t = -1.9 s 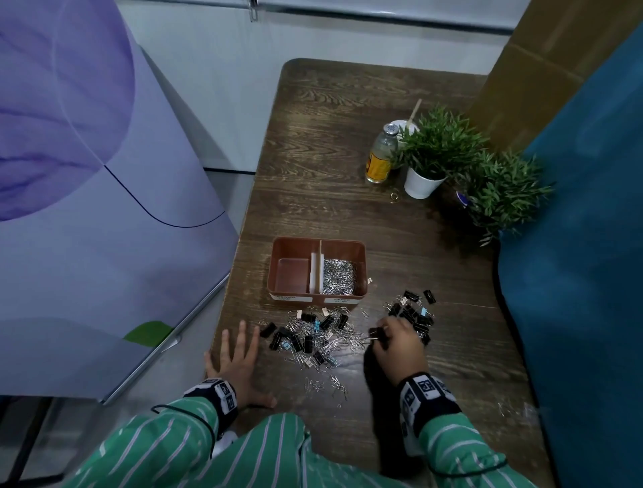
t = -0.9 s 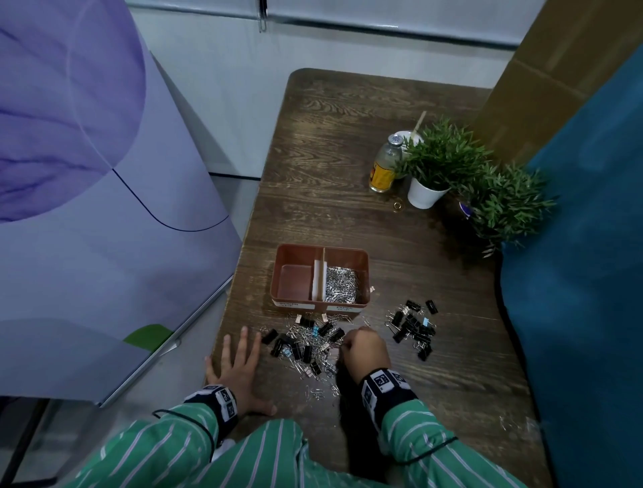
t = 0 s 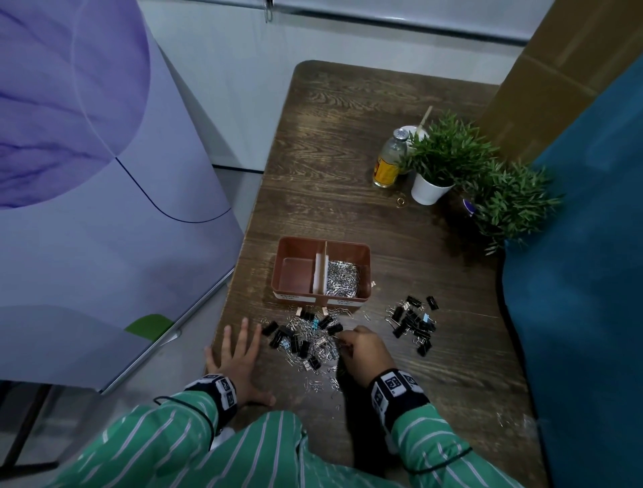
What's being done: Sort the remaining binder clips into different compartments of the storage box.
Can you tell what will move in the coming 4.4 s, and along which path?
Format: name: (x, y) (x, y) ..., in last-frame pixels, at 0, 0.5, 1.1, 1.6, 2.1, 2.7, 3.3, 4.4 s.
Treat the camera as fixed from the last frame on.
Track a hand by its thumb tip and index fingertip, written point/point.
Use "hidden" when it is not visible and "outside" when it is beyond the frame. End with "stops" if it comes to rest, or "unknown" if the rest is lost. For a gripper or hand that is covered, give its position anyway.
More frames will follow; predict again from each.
right hand: (346, 344)/(335, 334) (346, 356)/(339, 350) (357, 305)/(357, 300) (357, 285)/(353, 282) (333, 396)/(350, 333) (332, 375)/(330, 368) (342, 334)/(337, 329) (362, 336)/(359, 320)

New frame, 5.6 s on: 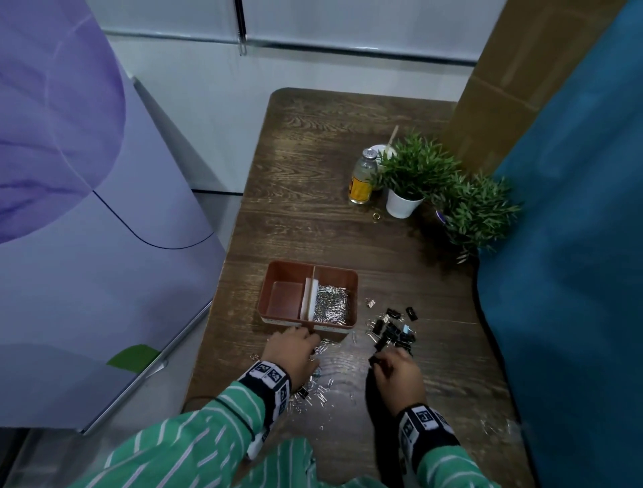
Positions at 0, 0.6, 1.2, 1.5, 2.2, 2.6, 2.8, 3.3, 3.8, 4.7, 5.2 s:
black binder clip: hidden hidden hidden hidden (329, 344) (366, 337) stops
left hand: (319, 358)/(315, 343) (305, 344)/(299, 347) (307, 334)/(312, 335) (314, 355)/(320, 353) (325, 334)/(329, 339) (321, 347)/(327, 345) (309, 378)/(315, 364) (319, 368)/(310, 361) (320, 370)/(318, 355) (326, 390)/(334, 371) (329, 378)/(325, 373)
right hand: (376, 371)/(375, 361) (326, 364)/(313, 335) (332, 382)/(324, 364) (338, 393)/(330, 374) (329, 392)/(326, 370) (335, 417)/(335, 407) (338, 377)/(332, 378) (335, 286)/(330, 281) (343, 400)/(350, 359) (345, 403)/(346, 376) (341, 384)/(337, 371)

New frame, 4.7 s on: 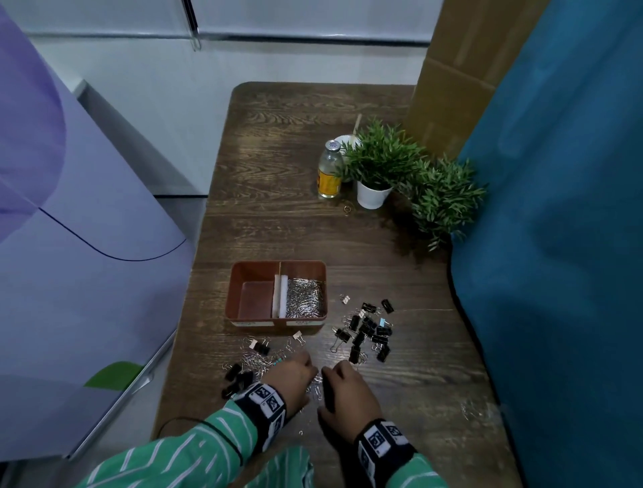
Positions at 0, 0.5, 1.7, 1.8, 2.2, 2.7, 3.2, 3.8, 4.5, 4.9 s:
small blue binder clip: hidden hidden (277, 363) (277, 363) (277, 363) (301, 357) (325, 352) stops
left hand: (303, 394)/(310, 373) (305, 381)/(302, 376) (308, 281)/(302, 287) (302, 273)/(295, 287) (285, 304)/(285, 301) (241, 386)/(244, 362) (238, 383)/(235, 376) (258, 381)/(258, 348) (255, 382)/(270, 355) (257, 370)/(268, 369)
right hand: (322, 405)/(323, 377) (317, 386)/(312, 374) (316, 408)/(311, 398) (318, 400)/(311, 393) (297, 368)/(288, 370) (275, 362)/(268, 352) (323, 360)/(324, 352) (275, 366)/(268, 363) (302, 370)/(288, 364) (306, 373)/(296, 368)

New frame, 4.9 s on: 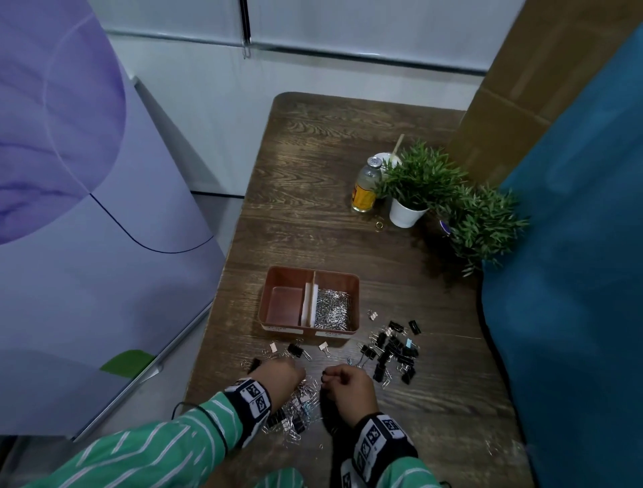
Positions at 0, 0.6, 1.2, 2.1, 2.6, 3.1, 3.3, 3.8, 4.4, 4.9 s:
small pale pink binder clip: hidden hidden hidden (321, 388) (324, 384) (316, 384) (313, 386) (347, 379) (358, 385) (358, 385)
bunch of silver paper clips: hidden (337, 397) (354, 395) (331, 391) (335, 387) (331, 391) (328, 389) (371, 404) (364, 414) (358, 411)
left hand: (283, 376)/(292, 377) (341, 379)/(344, 368) (291, 393)/(318, 382) (318, 371)/(318, 368) (321, 370)/(318, 366) (317, 385)/(326, 373) (310, 389)/(311, 386) (332, 374)/(351, 372) (317, 398)/(320, 367) (321, 398)/(332, 391)
right hand: (330, 386)/(321, 379) (335, 362)/(319, 365) (359, 377)/(345, 380) (334, 375)/(321, 377) (335, 371)/(330, 373) (330, 375)/(322, 378) (327, 379)/(319, 378) (370, 390)/(370, 389) (362, 400)/(355, 400) (358, 402)/(351, 400)

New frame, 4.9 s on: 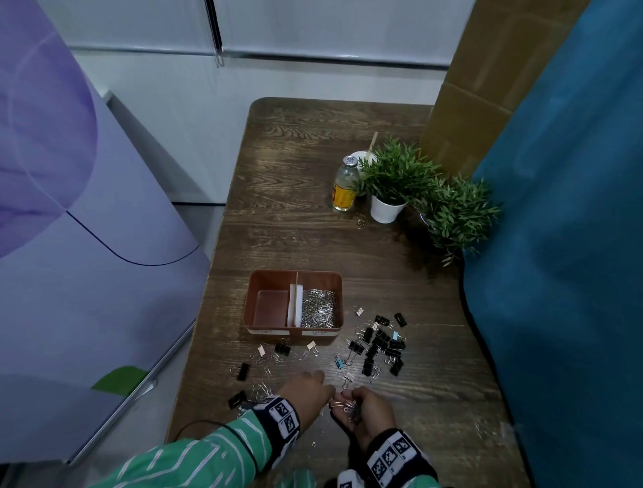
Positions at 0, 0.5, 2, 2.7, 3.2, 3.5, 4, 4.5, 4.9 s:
black binder clip: (368, 367) (368, 367) (368, 367) (374, 362) (392, 381) stops
bunch of silver paper clips: (349, 407) (341, 406) (395, 423) (411, 425) (407, 423) (401, 425) (380, 417) (373, 419) (372, 414)
left hand: (311, 397)/(322, 389) (340, 391)/(345, 392) (393, 392)/(400, 391) (357, 393)/(363, 382) (354, 397)/(357, 386) (353, 388)/(358, 378) (348, 380)/(347, 384) (347, 393)/(344, 389) (332, 370)/(331, 363)
right hand: (348, 397)/(341, 396) (332, 389)/(324, 386) (389, 398)/(378, 394) (411, 402)/(403, 406) (407, 402)/(399, 406) (399, 404)/(393, 407) (378, 398)/(366, 400) (371, 399)/(359, 401) (370, 393)/(360, 398)

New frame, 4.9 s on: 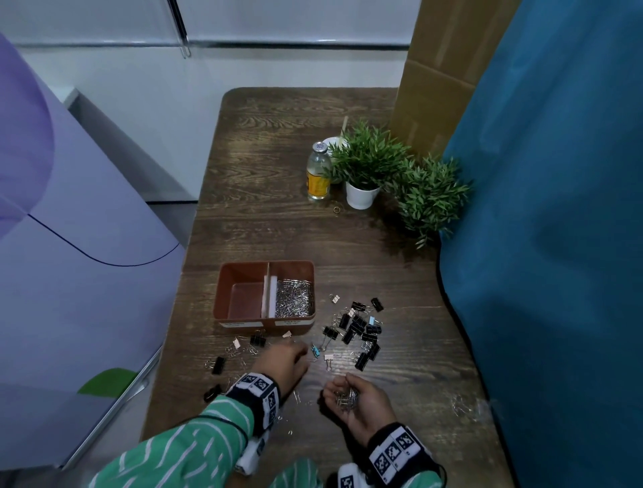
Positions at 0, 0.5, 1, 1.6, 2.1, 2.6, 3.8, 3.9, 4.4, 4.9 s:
bunch of silver paper clips: (347, 399) (341, 403) (345, 394) (338, 398) (340, 403) (339, 401) (341, 402) (344, 404) (359, 422) (352, 425)
left hand: (307, 358)/(306, 351) (305, 372)/(298, 363) (321, 342)/(320, 336) (291, 341)/(299, 332) (299, 347)/(310, 328) (316, 343)/(315, 346) (293, 419)/(299, 374) (297, 431)/(306, 369) (295, 423)/(298, 418) (298, 406)/(307, 399)
right hand: (346, 379)/(335, 384) (340, 384)/(326, 390) (346, 373)/(337, 378) (336, 378)/(326, 383) (339, 380)/(330, 387) (339, 380)/(327, 385) (339, 381)/(327, 388) (342, 384)/(330, 390) (358, 401)/(347, 406) (354, 404)/(343, 410)

